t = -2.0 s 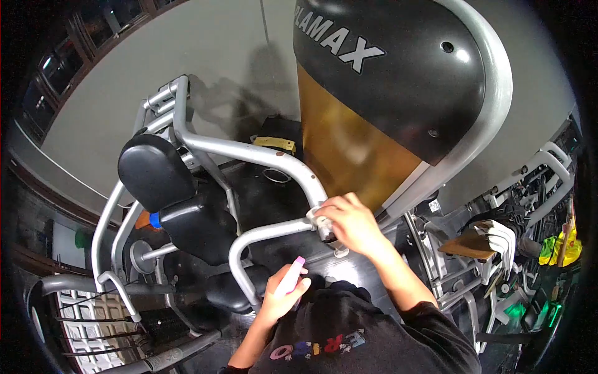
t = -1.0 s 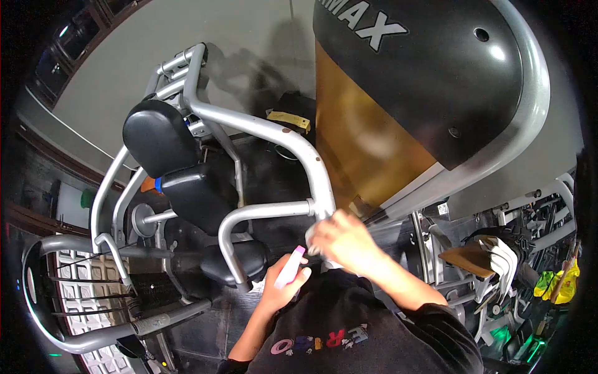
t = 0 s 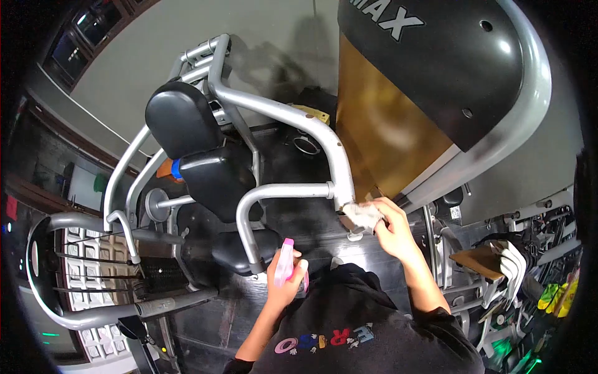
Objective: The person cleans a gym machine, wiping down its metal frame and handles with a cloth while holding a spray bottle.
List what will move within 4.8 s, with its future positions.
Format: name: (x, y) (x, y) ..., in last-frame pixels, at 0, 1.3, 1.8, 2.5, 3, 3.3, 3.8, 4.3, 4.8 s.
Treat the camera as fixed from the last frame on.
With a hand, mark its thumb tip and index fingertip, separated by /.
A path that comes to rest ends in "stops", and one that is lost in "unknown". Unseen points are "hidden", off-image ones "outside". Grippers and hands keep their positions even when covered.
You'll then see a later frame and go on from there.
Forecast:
clear spray bottle with pink nozzle: (291, 269) (228, 289) (216, 290) (215, 280) (216, 280) (217, 279) (217, 278) (212, 281) (213, 285)
off-white cleaning cloth: (363, 216) (291, 207) (268, 213) (316, 196) (303, 182) (251, 195) (241, 212) (234, 200) (256, 225)
left hand: (305, 262)/(298, 257) (240, 294)/(240, 284) (228, 292)/(226, 283) (228, 283)/(226, 274) (228, 283)/(226, 275) (229, 283)/(227, 274) (229, 282)/(226, 273) (224, 285)/(222, 276) (225, 288)/(223, 281)
right hand: (379, 223)/(364, 208) (292, 217)/(298, 208) (277, 222)/(279, 208) (323, 212)/(315, 190) (302, 198)/(297, 173) (267, 205)/(255, 187) (261, 216)/(244, 201) (248, 207)/(233, 194) (268, 238)/(256, 218)

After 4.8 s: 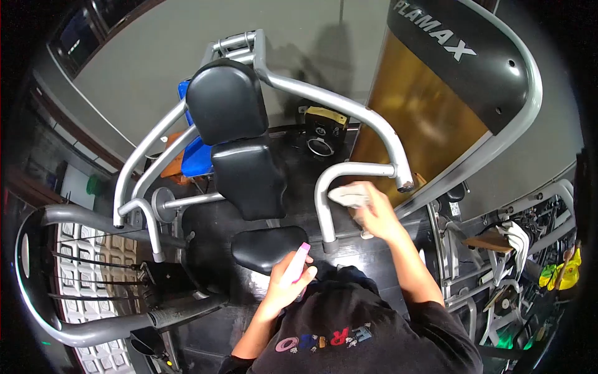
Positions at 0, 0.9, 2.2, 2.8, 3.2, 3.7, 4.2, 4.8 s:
clear spray bottle with pink nozzle: (296, 268) (310, 276) (309, 292) (298, 284) (292, 286) (287, 287) (287, 289) (281, 291)
off-white cleaning cloth: (349, 195) (392, 205) (397, 171) (342, 170) (327, 159) (326, 182) (330, 205) (339, 203)
left hand: (314, 268)/(309, 261) (325, 271)/(319, 267) (326, 287)/(319, 281) (317, 282)/(311, 275) (311, 284)/(304, 277) (306, 288)/(300, 279) (306, 286)/(300, 279) (298, 291)/(293, 282)
right hand: (360, 207)/(350, 188) (400, 213)/(395, 195) (395, 181)/(396, 160) (348, 176)/(343, 163) (337, 175)/(323, 161) (334, 191)/(325, 176) (339, 218)/(329, 203) (349, 215)/(338, 196)

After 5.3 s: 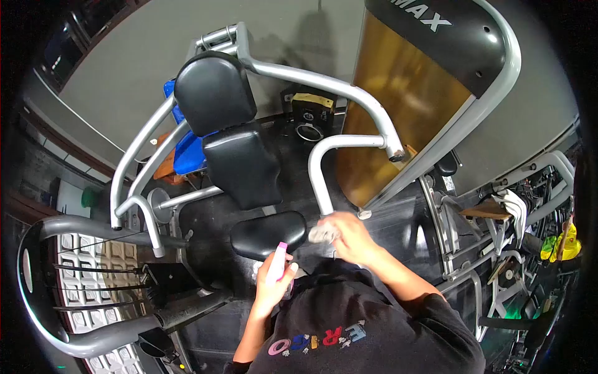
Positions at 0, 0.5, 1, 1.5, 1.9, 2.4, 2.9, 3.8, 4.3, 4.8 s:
clear spray bottle with pink nozzle: (279, 267) (277, 266) (273, 267) (279, 262) (288, 258) (295, 258) (305, 255) (300, 267) (311, 249) (273, 268)
off-white cleaning cloth: (323, 232) (330, 229) (345, 212) (348, 197) (345, 204) (333, 194) (330, 168) (330, 208) (343, 220) (311, 248)
left hand: (296, 265)/(290, 257) (294, 269)/(289, 260) (289, 270)/(285, 260) (296, 263)/(291, 255) (304, 257)/(299, 249) (312, 256)/(306, 248) (320, 256)/(317, 248) (316, 262)/(309, 256) (327, 243)/(319, 237) (286, 260)/(278, 254)
right hand: (339, 236)/(323, 222) (338, 233)/(331, 221) (348, 221)/(346, 204) (350, 203)/(343, 190) (348, 194)/(341, 187) (331, 189)/(322, 181) (336, 163)/(331, 154) (331, 200)/(322, 194) (350, 223)/(340, 220) (321, 244)/(304, 234)

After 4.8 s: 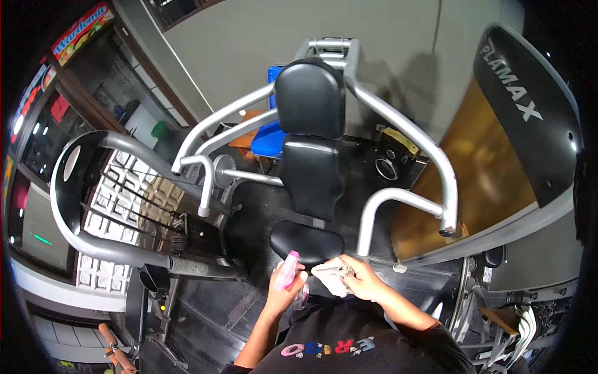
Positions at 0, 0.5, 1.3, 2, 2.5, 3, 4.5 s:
clear spray bottle with pink nozzle: (292, 277) (217, 247) (160, 196) (213, 125) (222, 127) (234, 117) (240, 98)
off-white cleaning cloth: (332, 277) (270, 257) (283, 212) (255, 184) (265, 182) (263, 170) (283, 68)
left hand: (305, 276)/(302, 267) (227, 246)/(226, 240) (158, 188)/(160, 188) (217, 120)/(218, 112) (228, 120)/(231, 114) (242, 112)/(242, 111) (243, 99)/(243, 99)
right hand: (341, 277)/(332, 262) (276, 258)/(271, 246) (286, 212)/(285, 203) (257, 186)/(258, 178) (268, 183)/(268, 174) (267, 171)/(266, 163) (283, 66)/(282, 65)

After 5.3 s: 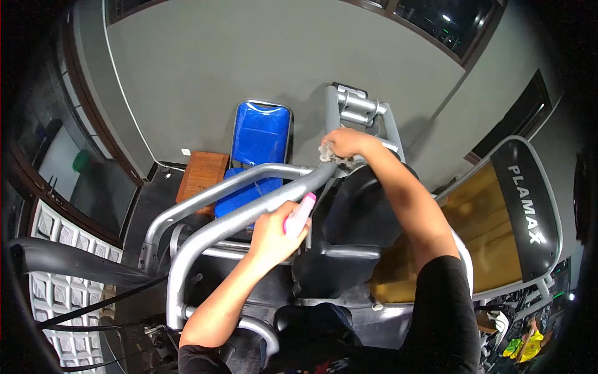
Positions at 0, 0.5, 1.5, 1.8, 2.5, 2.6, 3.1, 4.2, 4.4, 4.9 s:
off-white cleaning cloth: (332, 154) (329, 147) (329, 140) (329, 139) (347, 130) (352, 138) (336, 143) (334, 142) (330, 156) (324, 145)
left hand: (307, 221)/(299, 213) (313, 229)/(306, 220) (315, 232)/(308, 223) (312, 231)/(303, 223) (306, 227)/(296, 221) (305, 226)/(293, 220) (302, 225)/(290, 217) (303, 228)/(293, 219) stops
right hand: (335, 146)/(324, 143) (330, 140)/(320, 140) (334, 131)/(325, 125) (335, 130)/(328, 124) (355, 129)/(347, 115) (366, 135)/(358, 120) (343, 144)/(337, 131) (338, 142)/(332, 135) (334, 147)/(325, 140) (331, 145)/(326, 135)

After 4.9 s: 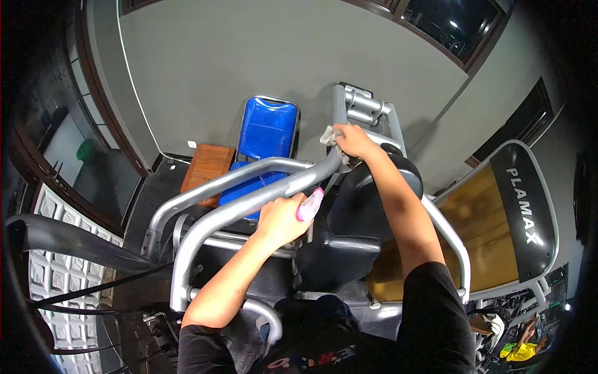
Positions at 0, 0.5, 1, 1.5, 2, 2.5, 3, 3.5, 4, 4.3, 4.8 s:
off-white cleaning cloth: (332, 138) (335, 143) (330, 141) (328, 137) (336, 143) (332, 141) (335, 142) (325, 160) (329, 156) (311, 161) (312, 179)
right hand: (338, 139)/(333, 130) (341, 141)/(335, 133) (337, 141)/(330, 134) (337, 137)/(330, 130) (338, 141)/(332, 135) (337, 138)/(331, 133) (338, 140)/(333, 132) (335, 160)/(329, 151) (336, 156)/(333, 150) (322, 164)/(320, 158) (327, 184)/(321, 174)

